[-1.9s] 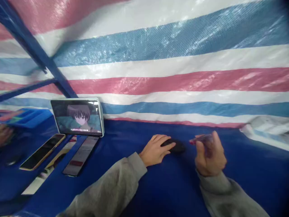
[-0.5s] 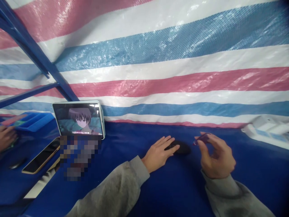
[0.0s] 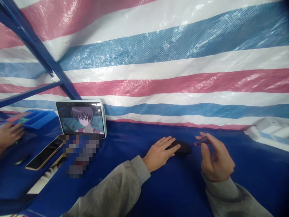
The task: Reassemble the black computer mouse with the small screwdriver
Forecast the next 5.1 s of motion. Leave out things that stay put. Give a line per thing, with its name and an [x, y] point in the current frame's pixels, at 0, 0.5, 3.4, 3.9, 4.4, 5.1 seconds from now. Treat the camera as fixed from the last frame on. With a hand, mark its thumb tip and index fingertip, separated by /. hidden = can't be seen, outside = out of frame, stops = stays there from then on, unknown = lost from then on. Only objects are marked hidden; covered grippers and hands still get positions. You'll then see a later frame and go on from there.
left hand: [174, 154]/[180, 147] [174, 154]/[180, 146] [168, 151]/[180, 146] [166, 151]/[181, 148] [167, 151]/[180, 147] [169, 152]/[180, 147]

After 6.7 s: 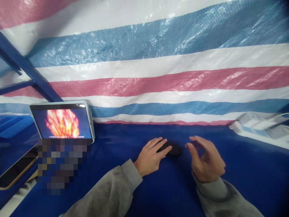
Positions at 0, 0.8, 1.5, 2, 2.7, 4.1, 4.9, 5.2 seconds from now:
black computer mouse: [171, 148] [171, 148] [171, 147] [171, 147] [164, 146] stops
small screwdriver: [190, 145] [189, 141] [189, 141] [195, 140] [180, 155] [178, 169] stops
left hand: [163, 154]/[172, 147] [163, 154]/[172, 147] [163, 154]/[172, 147] [164, 156]/[172, 146] [160, 143]/[162, 141] [157, 144]/[162, 144] [156, 141]/[154, 147] [150, 139]/[156, 140]
right hand: [190, 145]/[196, 136] [187, 144]/[195, 133] [190, 144]/[196, 133] [194, 140]/[208, 128] [178, 143]/[178, 139] [168, 153]/[169, 142] stops

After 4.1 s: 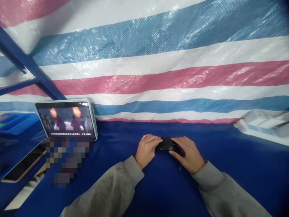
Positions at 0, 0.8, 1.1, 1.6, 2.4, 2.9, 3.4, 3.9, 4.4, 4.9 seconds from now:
black computer mouse: [166, 145] [165, 144] [164, 144] [166, 144] [166, 144] [167, 144] [167, 143] [167, 144] [169, 144] [172, 147]
small screwdriver: [180, 165] [180, 165] [180, 165] [180, 165] [180, 165] [180, 165] [180, 165] [180, 165] [185, 135] [186, 140]
left hand: [159, 142]/[164, 142] [158, 139]/[156, 145] [152, 137]/[158, 138] [160, 142]/[162, 142] [158, 140]/[161, 139] [163, 146]/[166, 141] [164, 145]/[164, 138] [168, 152]/[170, 141] [167, 152]/[171, 142] [171, 156]/[175, 144]
right hand: [170, 151]/[172, 140] [171, 151]/[171, 140] [171, 151]/[171, 140] [171, 151]/[171, 140] [171, 151]/[171, 140] [171, 151]/[171, 140] [173, 150]/[171, 137] [182, 141]/[182, 136] [186, 132]/[190, 122] [187, 140]/[191, 130]

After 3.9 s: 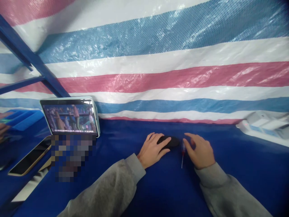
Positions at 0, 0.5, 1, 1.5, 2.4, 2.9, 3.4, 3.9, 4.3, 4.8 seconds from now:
black computer mouse: [168, 142] [171, 143] [173, 146] [174, 147] stops
small screwdriver: [183, 153] [187, 134] [188, 138] [193, 139] [195, 138] [196, 140] [194, 139] stops
left hand: [169, 150]/[171, 140] [169, 150]/[172, 140] [173, 154]/[176, 143] [173, 155]/[177, 144] [171, 154]/[178, 144] [171, 153]/[177, 144] [171, 154]/[177, 145] [171, 153]/[177, 145] [171, 154]/[176, 145] [172, 155]/[176, 146]
right hand: [183, 140]/[183, 135] [188, 131]/[191, 122] [189, 139]/[193, 129] [192, 139]/[199, 128] [193, 139]/[202, 128] [196, 140]/[203, 127] [194, 139]/[200, 128] [196, 140]/[206, 129] [194, 142]/[203, 128] [192, 141]/[202, 129]

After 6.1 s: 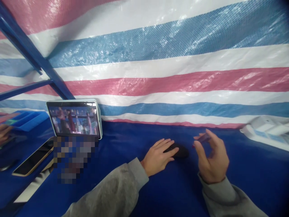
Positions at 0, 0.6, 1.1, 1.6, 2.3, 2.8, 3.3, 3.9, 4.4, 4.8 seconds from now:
right hand: [196, 143]/[208, 130] [199, 146]/[206, 134] [195, 145]/[204, 133] [193, 146]/[202, 133] [194, 146]/[204, 132] [197, 145]/[203, 130] [196, 144]/[204, 131] stops

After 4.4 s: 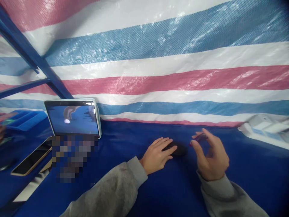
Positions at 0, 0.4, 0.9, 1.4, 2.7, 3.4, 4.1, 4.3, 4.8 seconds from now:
black computer mouse: [175, 149] [175, 149] [175, 149] [175, 149] [171, 147] [169, 144] [169, 139] stops
small screwdriver: [195, 140] [194, 140] [194, 141] [194, 139] [187, 151] [183, 159] [183, 166] stops
left hand: [173, 156]/[177, 148] [173, 156]/[177, 148] [172, 156]/[177, 148] [173, 156]/[177, 148] [167, 153]/[174, 142] [166, 143]/[168, 138] [162, 137]/[165, 132] [161, 139]/[164, 133] [159, 139]/[163, 135]
right hand: [194, 142]/[204, 129] [192, 143]/[203, 129] [193, 143]/[204, 129] [193, 142]/[207, 127] [186, 139]/[188, 131] [183, 142]/[182, 139] [170, 146]/[171, 134] stops

